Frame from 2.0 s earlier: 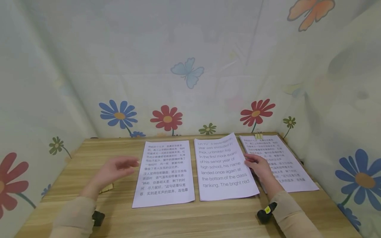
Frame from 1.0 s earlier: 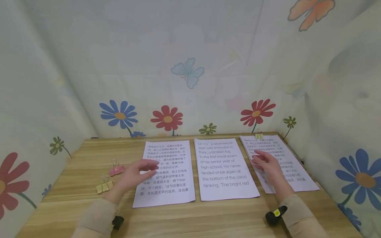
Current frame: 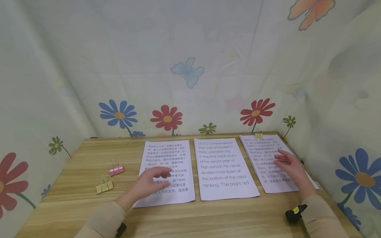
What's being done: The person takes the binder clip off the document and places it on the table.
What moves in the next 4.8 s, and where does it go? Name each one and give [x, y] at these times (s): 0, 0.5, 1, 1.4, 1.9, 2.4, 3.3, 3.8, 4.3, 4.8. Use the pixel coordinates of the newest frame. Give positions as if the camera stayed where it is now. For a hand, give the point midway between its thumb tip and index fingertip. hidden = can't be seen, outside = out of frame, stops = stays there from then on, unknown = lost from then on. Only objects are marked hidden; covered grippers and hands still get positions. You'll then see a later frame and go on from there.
left hand: [168, 175] [178, 181] [185, 183] [190, 181] [196, 183] [205, 181] [214, 179] [219, 175] [219, 175] [225, 173]
right hand: [270, 154] [277, 155] [287, 156] [292, 159] [292, 163] [290, 165] [290, 165] [290, 165] [296, 164] [296, 164]

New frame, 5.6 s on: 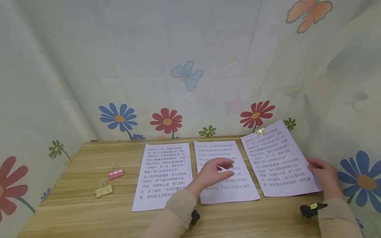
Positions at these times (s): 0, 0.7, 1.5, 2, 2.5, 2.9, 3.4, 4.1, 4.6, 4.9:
white document with Chinese text: [279, 159] [281, 147] [271, 143] [261, 148] [252, 151] [249, 154] [245, 156] [243, 156] [238, 155] [234, 156]
yellow binder clip: [261, 132] [263, 114] [256, 103] [246, 106] [236, 110] [232, 112] [227, 115] [225, 116] stops
left hand: [229, 166] [236, 156] [239, 135] [231, 121] [222, 107] [221, 105] [218, 108] [219, 106] stops
right hand: [302, 162] [304, 150] [294, 148] [284, 151] [276, 153] [273, 154] [271, 155] [269, 154] [265, 156] [260, 158]

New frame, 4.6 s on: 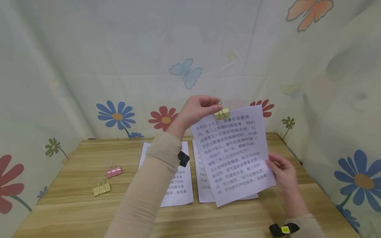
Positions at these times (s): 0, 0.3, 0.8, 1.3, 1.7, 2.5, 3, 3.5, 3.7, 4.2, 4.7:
white document with Chinese text: [234, 155] [230, 155] [222, 158] [217, 159] [217, 156] [227, 151] [234, 149] [235, 148] [238, 148] [244, 147] [249, 148]
yellow binder clip: [221, 114] [220, 113] [217, 110] [214, 98] [214, 113] [197, 141] [183, 150] [162, 159] [156, 161] [141, 170] [123, 179]
left hand: [216, 105] [216, 104] [213, 101] [205, 92] [205, 105] [189, 135] [176, 143] [155, 153] [150, 154] [136, 163] [119, 169]
right hand: [261, 157] [256, 158] [247, 161] [242, 162] [242, 160] [249, 159] [254, 159] [254, 158] [257, 158] [263, 158] [269, 157]

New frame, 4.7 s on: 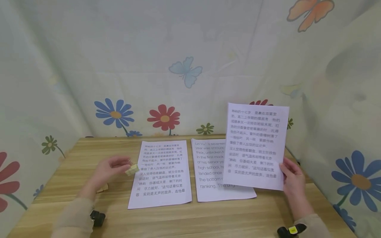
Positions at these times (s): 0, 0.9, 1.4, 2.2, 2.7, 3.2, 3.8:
white document with Chinese text: [255, 147] [263, 149] [267, 151] [274, 155] [275, 157] [273, 160] [273, 161]
yellow binder clip: [132, 169] [118, 184] [119, 182] [123, 182] [123, 182] hidden hidden
left hand: [129, 161] [118, 174] [117, 173] [122, 169] [128, 170] [136, 173] [146, 174]
right hand: [275, 157] [283, 159] [286, 159] [294, 158] [293, 161] stops

